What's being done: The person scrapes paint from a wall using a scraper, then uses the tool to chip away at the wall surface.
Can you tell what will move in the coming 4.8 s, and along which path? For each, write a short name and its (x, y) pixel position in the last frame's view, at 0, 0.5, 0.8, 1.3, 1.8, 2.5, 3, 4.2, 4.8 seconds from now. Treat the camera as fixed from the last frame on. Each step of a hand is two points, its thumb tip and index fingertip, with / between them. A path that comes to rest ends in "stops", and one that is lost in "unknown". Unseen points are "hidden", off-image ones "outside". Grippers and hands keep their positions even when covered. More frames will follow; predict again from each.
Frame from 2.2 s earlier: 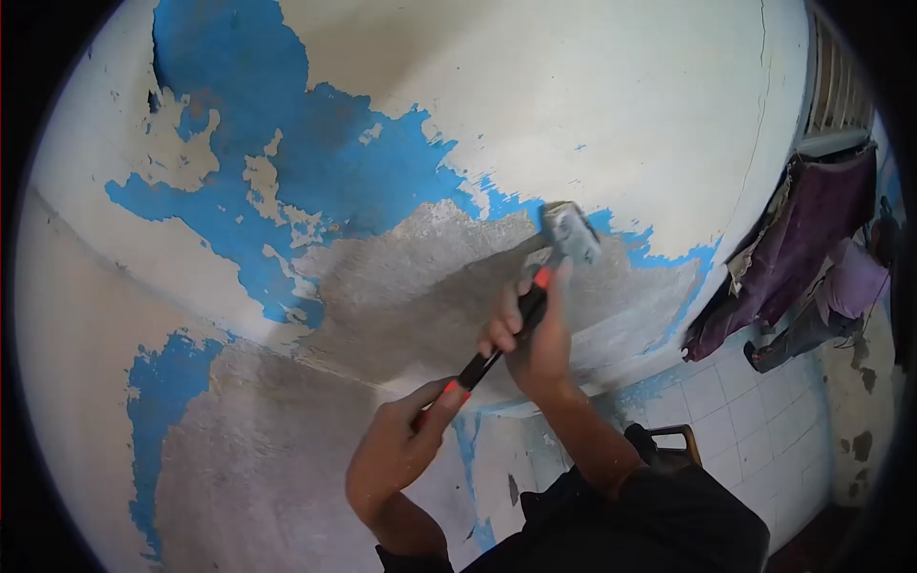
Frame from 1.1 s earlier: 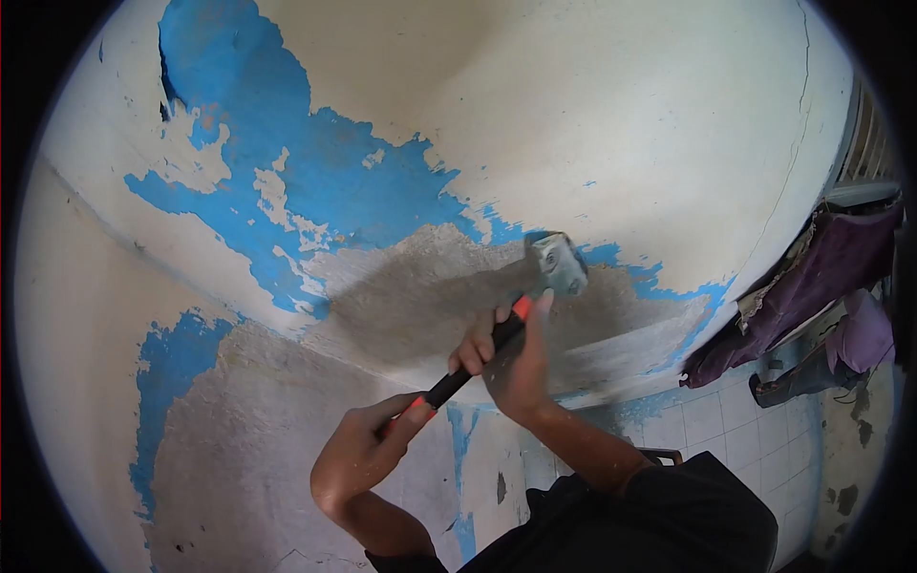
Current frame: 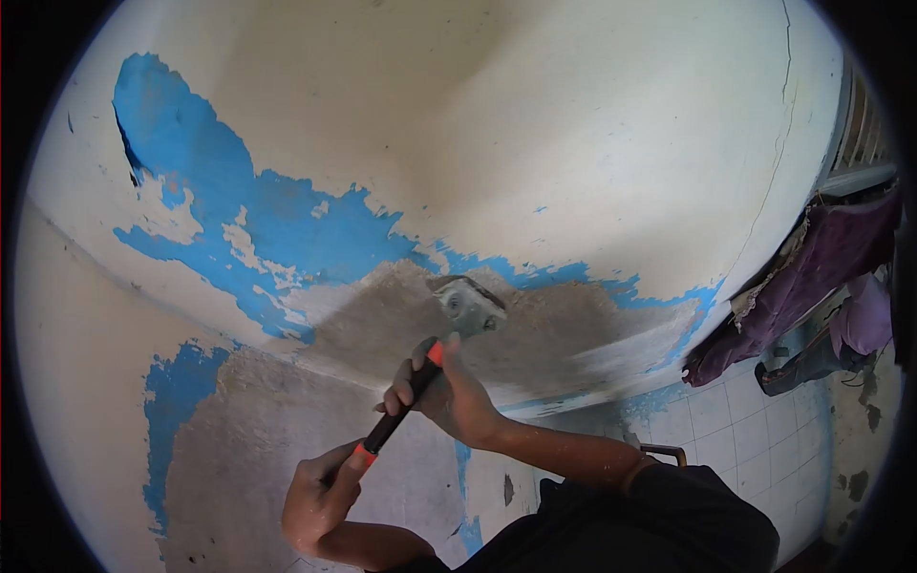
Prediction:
wall scraper with black and orange handle: (421, 375) (444, 370) (441, 371) (445, 372) (420, 376) (435, 370) (418, 384) (488, 378) (521, 389)
left hand: (365, 452)/(372, 452) (378, 447)/(383, 453) (374, 446)/(381, 455) (379, 447)/(388, 455) (355, 452)/(367, 464) (363, 444)/(378, 459) (360, 454)/(372, 467) (439, 447)/(455, 453) (507, 450)/(532, 453)
right hand: (472, 334)/(427, 369) (487, 329)/(441, 361) (474, 329)/(428, 363) (487, 328)/(442, 360) (463, 330)/(418, 366) (474, 330)/(429, 362) (457, 342)/(417, 375) (515, 340)/(483, 369) (518, 357)/(513, 383)

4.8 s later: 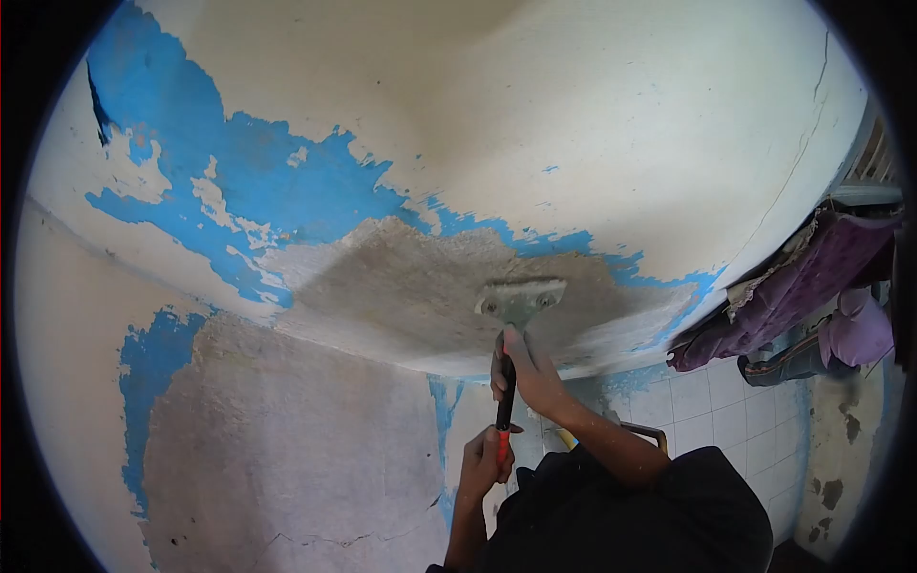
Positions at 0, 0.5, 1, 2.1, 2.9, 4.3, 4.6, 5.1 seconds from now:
wall scraper with black and orange handle: (510, 364) (538, 362) (553, 339) (544, 346) (540, 352) (528, 341) stops
left hand: (492, 427)/(517, 431) (530, 413)/(559, 428) (552, 398)/(566, 424) (551, 412)/(568, 444) (551, 412)/(569, 442) (539, 413)/(562, 441) stops
right hand: (510, 330)/(503, 358) (534, 330)/(530, 354) (554, 316)/(536, 338) (537, 320)/(536, 353) (529, 322)/(531, 356) (510, 319)/(517, 356) stops

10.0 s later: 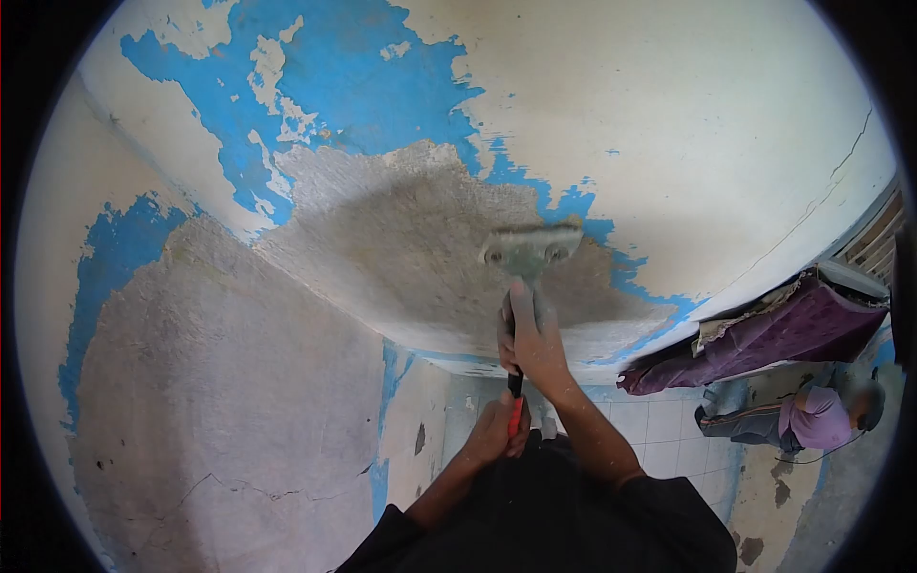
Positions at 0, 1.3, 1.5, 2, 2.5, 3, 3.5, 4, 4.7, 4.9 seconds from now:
wall scraper with black and orange handle: (517, 315) (513, 306) (511, 321) (504, 324) (504, 313) (496, 313) (500, 327) (524, 323) stops
left hand: (505, 390)/(522, 427) (496, 385)/(511, 428) (497, 396)/(514, 433) (492, 396)/(510, 435) (487, 390)/(505, 428) (477, 390)/(496, 427) (487, 403)/(509, 432) (488, 403)/(506, 413) (492, 398)/(508, 419) (488, 400)/(505, 422)
right hand: (516, 284)/(512, 320) (516, 271)/(510, 313) (507, 294)/(504, 329) (500, 294)/(499, 330) (502, 281)/(499, 318) (498, 279)/(494, 320) (504, 292)/(493, 327) (530, 329)/(495, 334) (526, 322)/(495, 336) (526, 319)/(493, 335)

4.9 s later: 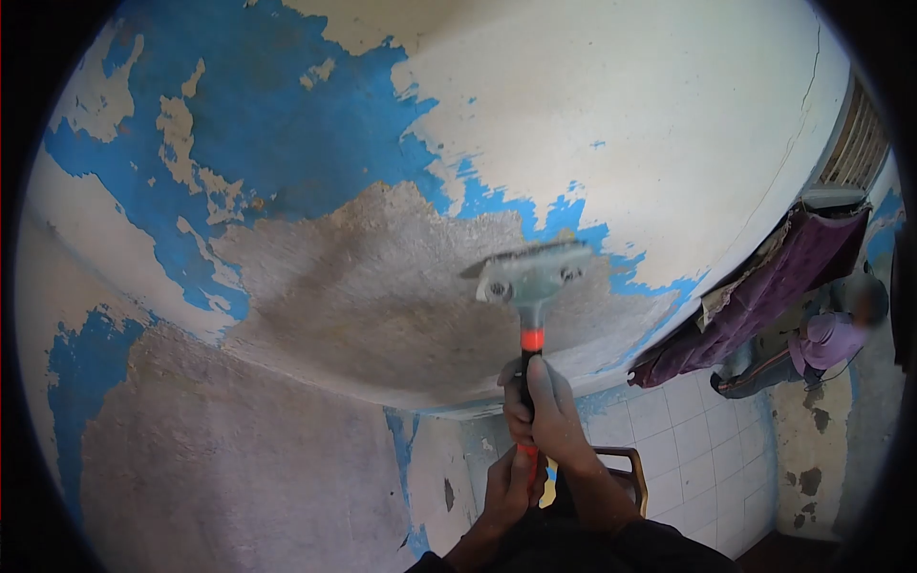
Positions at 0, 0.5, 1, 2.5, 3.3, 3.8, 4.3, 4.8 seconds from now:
wall scraper with black and orange handle: (532, 355) (515, 365) (514, 359) (539, 365) (561, 367) (566, 359) (561, 360) (560, 365)
left hand: (518, 452)/(542, 467) (513, 456)/(543, 469) (515, 455)/(542, 468) (541, 443)/(568, 466) (558, 450)/(574, 484) (563, 441)/(576, 475) (557, 445)/(571, 475) (555, 442)/(575, 475)
right hand: (539, 358)/(506, 385) (518, 370)/(496, 399) (516, 364)/(502, 402) (546, 359)/(536, 392) (570, 356)/(558, 391) (575, 347)/(561, 387) (570, 351)/(558, 390) (562, 348)/(556, 386)

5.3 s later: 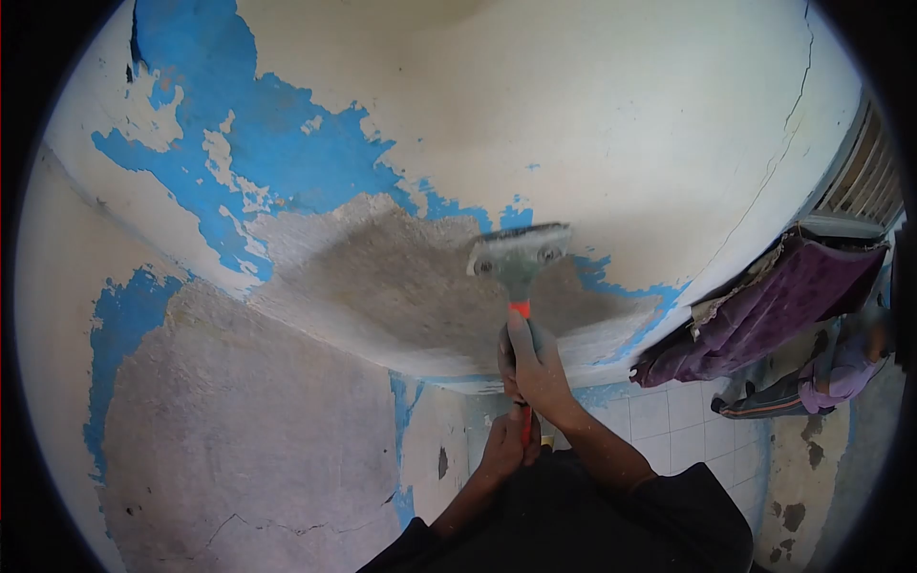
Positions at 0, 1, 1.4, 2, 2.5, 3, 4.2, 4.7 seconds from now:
wall scraper with black and orange handle: (521, 327) (516, 342) (514, 342) (520, 347) (524, 344) (553, 349) (593, 341) (591, 336)
left hand: (512, 403)/(533, 438) (508, 416)/(528, 449) (506, 414)/(525, 450) (511, 414)/(530, 454) (516, 409)/(532, 450) (531, 425)/(540, 424) (597, 407)/(610, 419) (593, 410)/(607, 423)
right hand: (516, 319)/(510, 355) (504, 333)/(505, 367) (502, 335)/(502, 370) (508, 338)/(509, 373) (512, 332)/(513, 368) (552, 337)/(539, 362) (585, 328)/(588, 356) (581, 326)/(585, 358)

